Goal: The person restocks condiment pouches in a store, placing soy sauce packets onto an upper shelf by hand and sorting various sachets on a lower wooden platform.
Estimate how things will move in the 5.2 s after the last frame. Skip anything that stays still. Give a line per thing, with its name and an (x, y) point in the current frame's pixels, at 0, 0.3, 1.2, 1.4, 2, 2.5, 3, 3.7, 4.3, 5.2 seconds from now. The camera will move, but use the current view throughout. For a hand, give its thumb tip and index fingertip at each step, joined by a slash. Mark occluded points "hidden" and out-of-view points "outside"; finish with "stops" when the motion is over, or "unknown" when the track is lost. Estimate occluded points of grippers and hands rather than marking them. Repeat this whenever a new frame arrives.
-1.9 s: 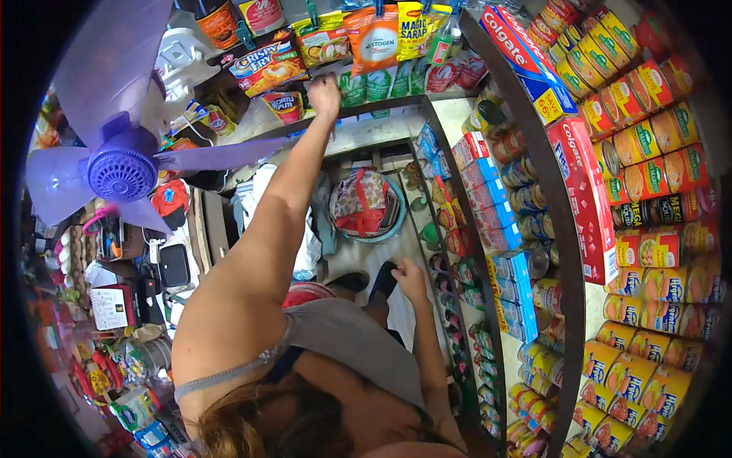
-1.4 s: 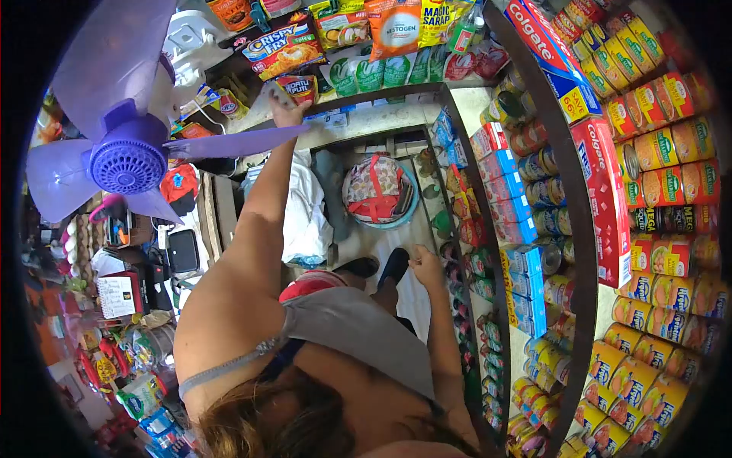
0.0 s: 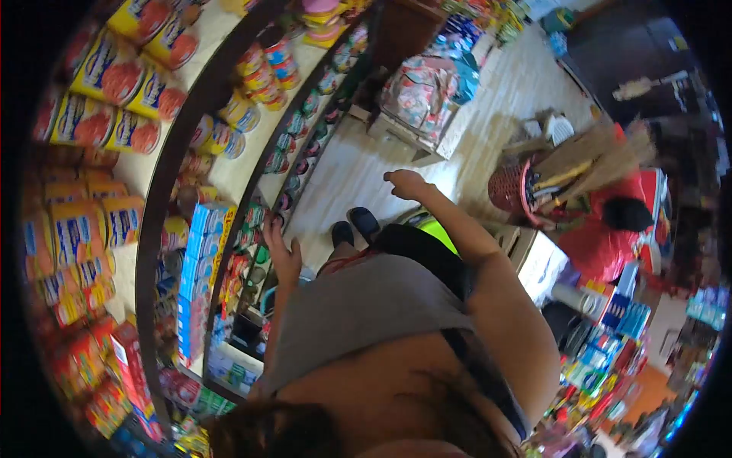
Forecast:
left hand: (289, 239)/(277, 218) (298, 186)/(298, 169) (543, 138)/(551, 136) (550, 160)/(560, 163) (571, 118)/(579, 120) (549, 91)/(555, 87) (532, 50)/(532, 47) (516, 45)/(507, 37) (544, 46)/(536, 39) (556, 47)/(549, 44)
right hand: (393, 192)/(385, 180) (441, 214)/(442, 199) (545, 237)/(548, 232) (540, 240)/(546, 237) (577, 187)/(583, 184) (585, 147)/(585, 139) (570, 74)/(566, 67) (546, 32)/(540, 29) (545, 23)/(537, 19) (514, 9)/(513, 10)

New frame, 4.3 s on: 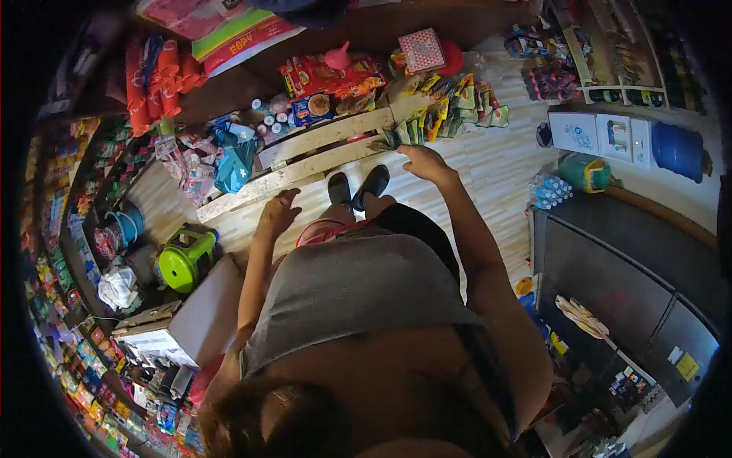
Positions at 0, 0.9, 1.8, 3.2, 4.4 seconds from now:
red and white soy sauce pouch: hidden (489, 94) (498, 88) (418, 175) (239, 314)
red and white soy sauce pouch: hidden hidden hidden (413, 154) (215, 291)
red and white patterned box: (421, 50) (421, 50) (421, 50) (450, 48) (315, 261)
left hand: (298, 209)/(298, 190) (403, 214)/(397, 200) (453, 173)/(445, 142) (424, 173)/(412, 165) (217, 309)/(220, 290)
right hand: (405, 166)/(400, 148) (477, 107)/(480, 107) (506, 91)/(509, 92) (455, 52)/(453, 55) (246, 314)/(228, 294)

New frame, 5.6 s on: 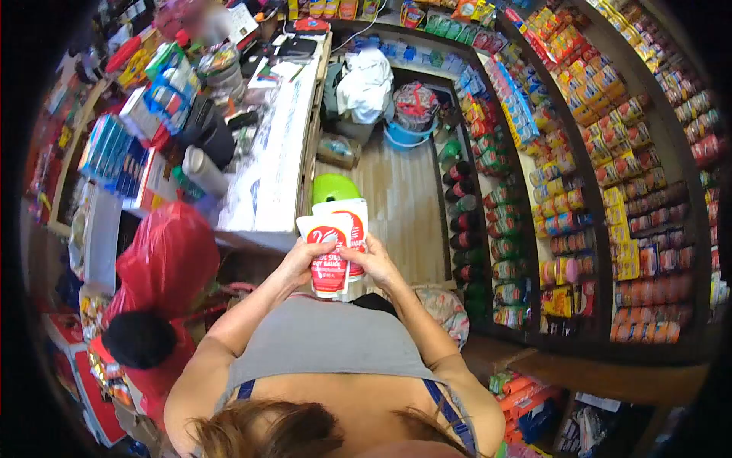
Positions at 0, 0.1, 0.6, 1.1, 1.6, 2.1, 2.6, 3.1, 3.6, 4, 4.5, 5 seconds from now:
red and white soy sauce pouch: (327, 256) (322, 231) (341, 166) (432, 106) (429, 68) (426, 51) (434, 57) (441, 51) (448, 51) (450, 48) (453, 49) (443, 52)
red and white soy sauce pouch: (350, 232) (346, 209) (360, 152) (444, 108) (476, 59) (487, 48) (489, 51) (485, 47) (487, 50) (489, 42) stops
left hand: (334, 242)/(337, 231) (328, 218)/(331, 205) (349, 155)/(346, 147) (437, 101)/(433, 99) (432, 62)/(428, 63) (429, 48)/(424, 48) (437, 56)/(434, 57) (445, 51)/(442, 52) (452, 52)/(449, 52) (453, 45)/(450, 48) (455, 46)/(453, 49) (446, 49)/(443, 52)
right hand: (341, 250)/(342, 232) (337, 221)/(337, 208) (366, 155)/(371, 153) (448, 103)/(444, 104) (483, 57)/(481, 55) (493, 46)/(491, 45) (489, 46)/(495, 48) (487, 41)/(490, 44) (484, 45)/(485, 46) (484, 37)/(491, 38) (476, 40)/(485, 42) (463, 40)/(469, 41)

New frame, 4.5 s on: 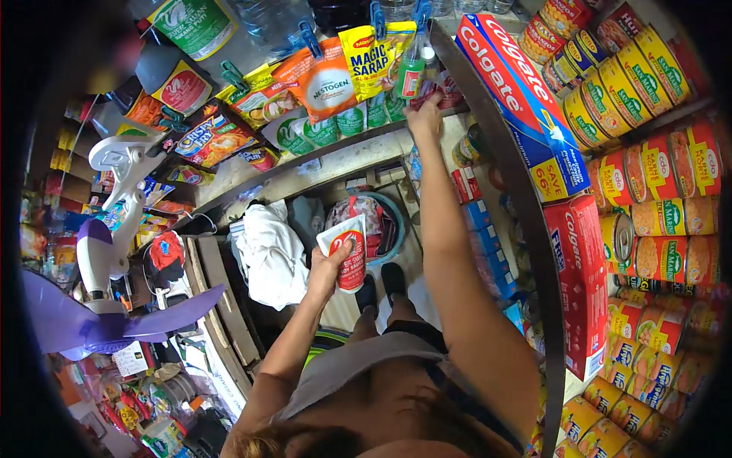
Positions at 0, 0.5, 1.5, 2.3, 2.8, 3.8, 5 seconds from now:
red and white soy sauce pouch: (347, 254) (332, 265) (430, 102) (428, 93) (429, 98) hidden hidden
left hand: (349, 243)/(350, 237) (335, 254)/(334, 249) (434, 102)/(436, 96) (425, 88)/(418, 81) (421, 89)/(420, 86) (427, 108)/(436, 94) (396, 338)/(420, 329)
right hand: (407, 109)/(434, 99) (381, 113)/(397, 106) (420, 117)/(446, 99) (421, 100)/(440, 86) (422, 104)/(438, 95) (430, 89)/(443, 87) (442, 378)/(448, 367)

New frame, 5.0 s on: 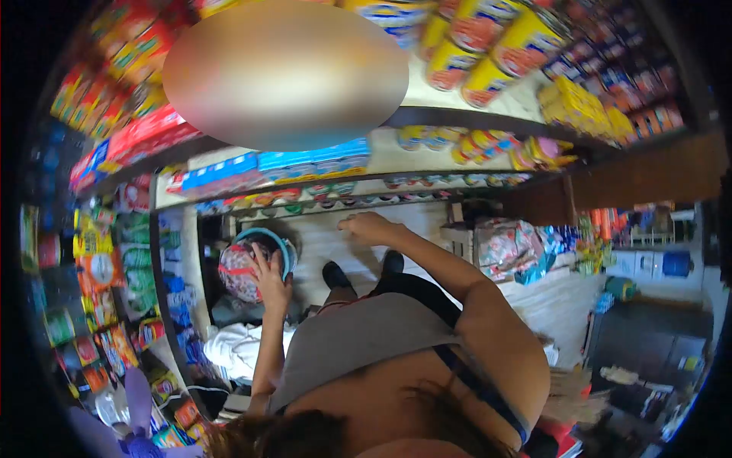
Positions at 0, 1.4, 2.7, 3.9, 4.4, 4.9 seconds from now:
left hand: (286, 275)/(277, 251) (510, 303)/(522, 301) (595, 274)/(598, 269) (599, 298)/(598, 289) (602, 306)/(600, 298) (608, 300)/(605, 293)
right hand: (353, 239)/(341, 230) (511, 364)/(518, 358) (609, 305)/(611, 298) (615, 285)/(613, 279) (614, 267)/(613, 268) (603, 258)/(602, 257)

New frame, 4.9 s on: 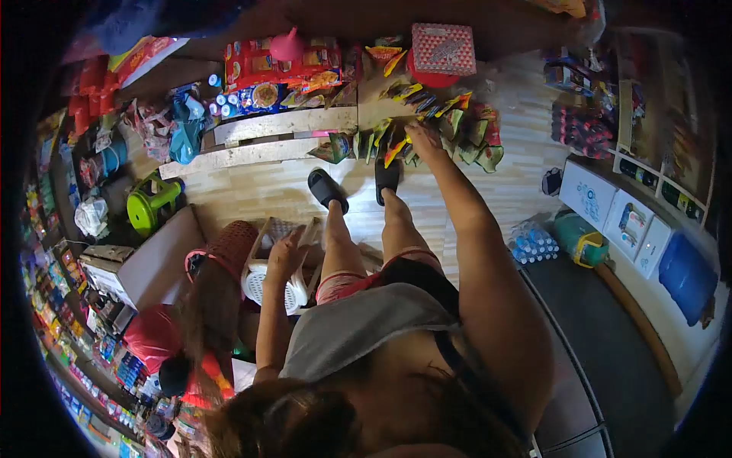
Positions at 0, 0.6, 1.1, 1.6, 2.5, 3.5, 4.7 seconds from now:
yellow and red ketchup pouch: hidden hidden hidden hidden (314, 171) (293, 179) (277, 200)
yellow and red ketchup pouch: hidden hidden hidden hidden (306, 101) (306, 101) (280, 165)
left hand: (307, 249)/(304, 226) (316, 230)/(314, 209) (318, 227)/(314, 207) (322, 225)/(319, 206) (321, 183)/(316, 167) (301, 189)/(298, 176) (269, 194)/(273, 179)
right hand: (408, 135)/(408, 131) (408, 130)/(408, 128) (409, 131)/(395, 119) (398, 126)/(388, 120) (337, 104)/(329, 95) (336, 99)/(331, 95) (299, 102)/(298, 96)

